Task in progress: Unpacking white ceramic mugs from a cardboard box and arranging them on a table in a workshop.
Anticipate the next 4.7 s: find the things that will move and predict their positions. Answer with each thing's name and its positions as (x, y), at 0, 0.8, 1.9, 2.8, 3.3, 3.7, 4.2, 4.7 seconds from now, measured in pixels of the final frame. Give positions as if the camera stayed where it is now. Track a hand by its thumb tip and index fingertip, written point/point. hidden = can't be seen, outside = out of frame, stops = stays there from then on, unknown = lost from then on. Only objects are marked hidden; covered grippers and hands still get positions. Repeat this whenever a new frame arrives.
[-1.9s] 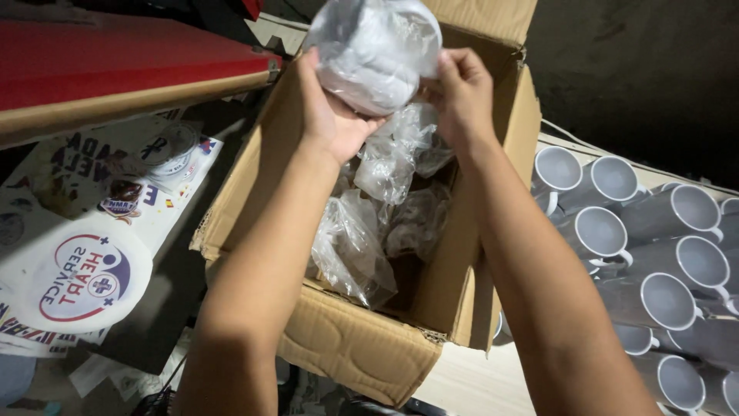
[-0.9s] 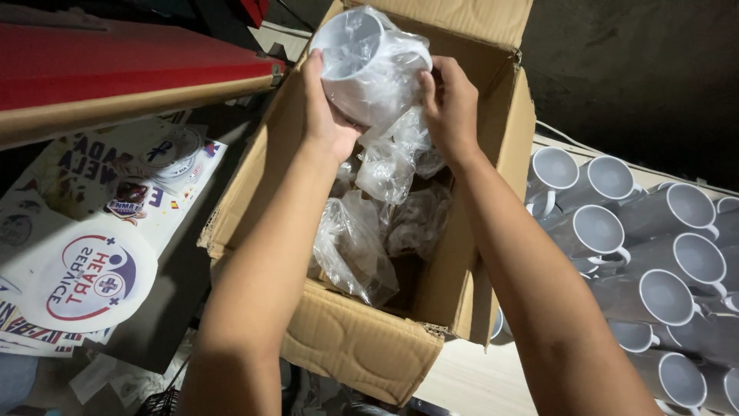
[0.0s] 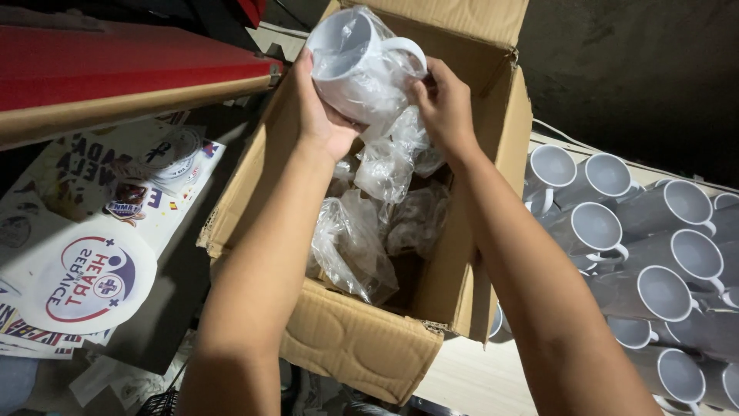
white ceramic mug: (360, 67) (394, 91) (464, 92) (568, 120) outside (626, 376) (606, 367) (598, 366)
clear plastic bag: (368, 75) (380, 85) (390, 90) stops
left hand: (303, 53)/(339, 56) (340, 67)/(356, 71) (380, 281)/(372, 277) (496, 170)/(571, 66) (685, 403)/(701, 310) (614, 408)/(600, 342) (595, 390)/(576, 329) (576, 390)/(558, 340)
right hand: (411, 84)/(412, 61) (418, 89)/(410, 101) (494, 94)/(483, 102) (569, 109)/(540, 112) outside/(717, 355) (642, 376)/(633, 373) (615, 368)/(618, 376) (607, 366)/(614, 377)

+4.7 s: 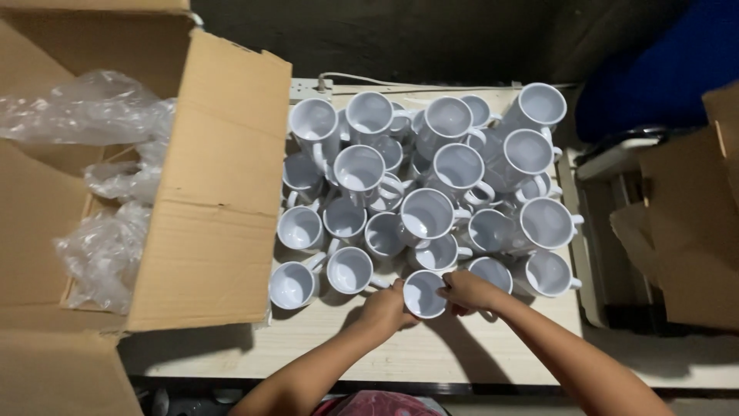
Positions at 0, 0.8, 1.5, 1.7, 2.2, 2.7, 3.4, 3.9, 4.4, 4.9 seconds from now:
white ceramic mug: (315, 128) (315, 128) (331, 122) (336, 121) (322, 113) (330, 113) (332, 118) (317, 117) (319, 123) (324, 127)
white ceramic mug: (368, 121) (368, 121) (374, 115) (377, 114) (377, 102) (379, 105) (383, 114) stops
white ceramic mug: (443, 127) (443, 127) (443, 127) (443, 127) (443, 127) (443, 127) (443, 127) (459, 118) stops
left hand: (416, 322)/(398, 281) (436, 286)/(432, 261) (342, 134)/(328, 98) (354, 136)/(338, 91) (335, 136)/(331, 89) (341, 134)/(342, 87) (345, 145)/(344, 90) (373, 146)/(370, 83) (339, 141)/(331, 103) (344, 149)/(337, 112)
right hand: (437, 290)/(448, 297) (461, 188)/(464, 181) (365, 128)/(384, 80) (363, 133)/(380, 82) (368, 117)/(388, 75) (370, 121)/(390, 79) (429, 109)/(444, 63) (442, 148)/(444, 100) stops

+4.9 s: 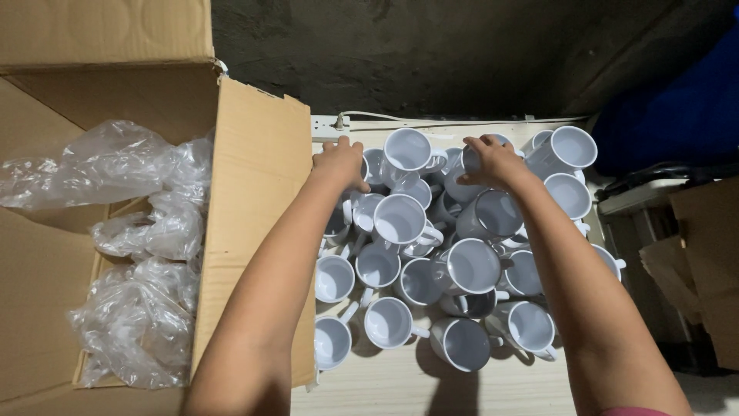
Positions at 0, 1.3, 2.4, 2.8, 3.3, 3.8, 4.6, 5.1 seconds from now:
white ceramic mug: (406, 157) (413, 145) (410, 131) (405, 140) (404, 140) (407, 140) (398, 144) (398, 144)
white ceramic mug: (479, 162) (494, 142) stops
white ceramic mug: (491, 216) (491, 216) (491, 216) (491, 216) (493, 205) (445, 183) (440, 173) (438, 175)
left hand: (365, 193)/(356, 155) (421, 173)/(411, 117) (425, 150)/(400, 98) (417, 163)/(398, 112) (421, 161)/(393, 113) (419, 161)/(402, 114) (406, 178)/(402, 156) (405, 180)/(400, 155)
right hand: (460, 186)/(465, 138) (496, 164)/(482, 115) (484, 172)/(485, 123) (492, 210)/(485, 159) (487, 233)/(475, 179) (458, 207)/(425, 152) (469, 191)/(419, 168) (468, 173)/(417, 164)

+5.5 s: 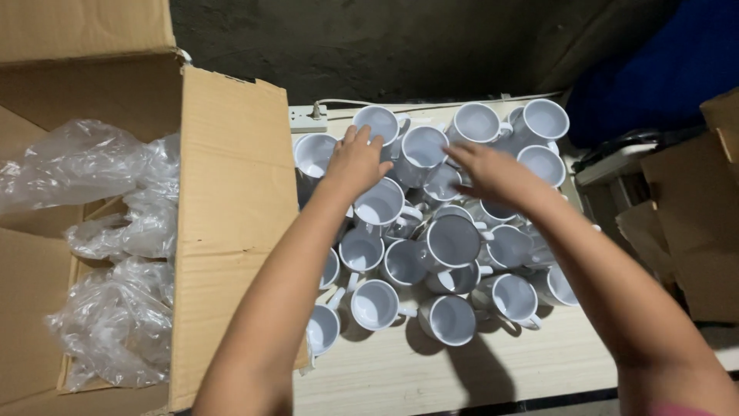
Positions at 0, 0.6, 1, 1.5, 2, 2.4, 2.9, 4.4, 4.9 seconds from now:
white ceramic mug: (448, 244) (450, 238) (470, 207) (460, 203) (446, 200) (454, 196) stops
white ceramic mug: (378, 206) (380, 204) (372, 191) (372, 191) (372, 190) (372, 187) (371, 194) stops
white ceramic mug: (558, 240) (558, 240) (558, 240) (558, 240) (558, 240) (558, 240) (558, 240) (546, 239) (500, 220)
left hand: (388, 169)/(380, 142) (370, 232)/(399, 180) (393, 211)/(367, 168) (388, 212)/(367, 168) (392, 210)/(364, 163) (401, 211)/(368, 162) (453, 210)/(433, 169) (463, 225)/(466, 174) (458, 223)/(460, 173)
right hand: (452, 192)/(440, 148) (441, 267)/(450, 213) (477, 235)/(465, 173) (468, 225)/(454, 165) (447, 224)/(441, 162) (471, 190)/(488, 149) (505, 173)/(549, 147) (539, 263)/(537, 207) (521, 246)/(481, 198)

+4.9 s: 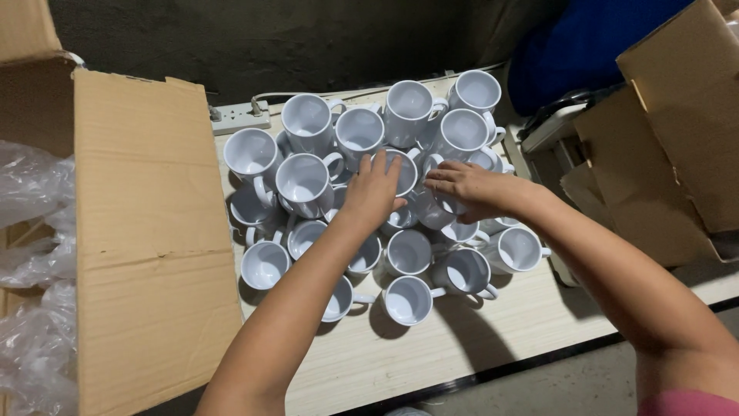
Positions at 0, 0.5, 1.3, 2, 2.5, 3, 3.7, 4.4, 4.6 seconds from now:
clear plastic bag: (28, 181) (28, 181) (28, 181) (28, 181) (28, 181) (28, 181) (79, 178) (110, 125) (107, 132)
white ceramic mug: (439, 199) (439, 193) (443, 182) stops
left hand: (403, 207)/(397, 157) (403, 207)/(398, 158) (445, 267)/(450, 235) (421, 317)/(422, 310) (413, 318)/(437, 305) (285, 191)/(278, 173) (32, 208)/(25, 190) outside/(16, 152) (22, 175)/(26, 151)
right hand: (466, 221)/(421, 180) (458, 218)/(419, 173) (495, 260)/(525, 220) (494, 262)/(521, 223) (450, 293)/(458, 253) (384, 248)/(385, 209) outside (73, 100)/(68, 102) (41, 106)/(31, 105)

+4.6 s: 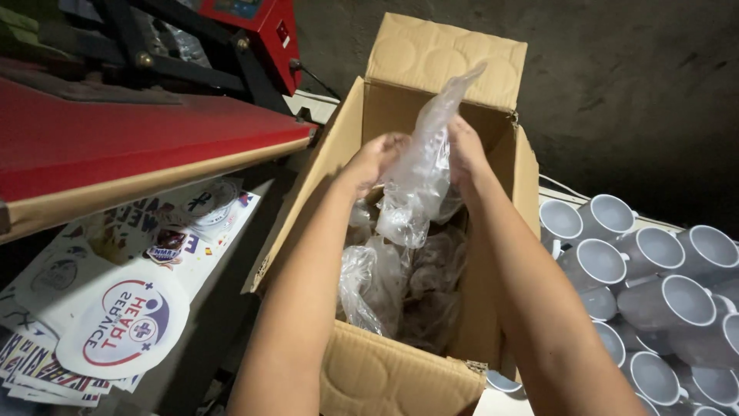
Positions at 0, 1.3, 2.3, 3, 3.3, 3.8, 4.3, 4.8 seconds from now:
clear plastic bag: (427, 141) (386, 131) (394, 129) (387, 123) (402, 144) (405, 137) (416, 140) (439, 144)
crumpled clear plastic wrap: hidden (443, 207) (453, 174) (464, 126) (453, 131) (413, 124) (424, 134) (445, 141)
left hand: (405, 152)/(412, 137) (364, 146)/(356, 138) (357, 139)/(349, 117) (367, 158)/(348, 133) (377, 170)/(369, 154) (390, 146)/(394, 138) (398, 150)/(409, 117) (396, 163)/(411, 136)
right hand: (443, 115)/(434, 111) (424, 153)/(406, 148) (426, 194)/(420, 194) (497, 112)/(502, 103) (478, 106)/(462, 97) (421, 128)/(417, 113) (416, 149)/(411, 147) (429, 147)/(424, 150)

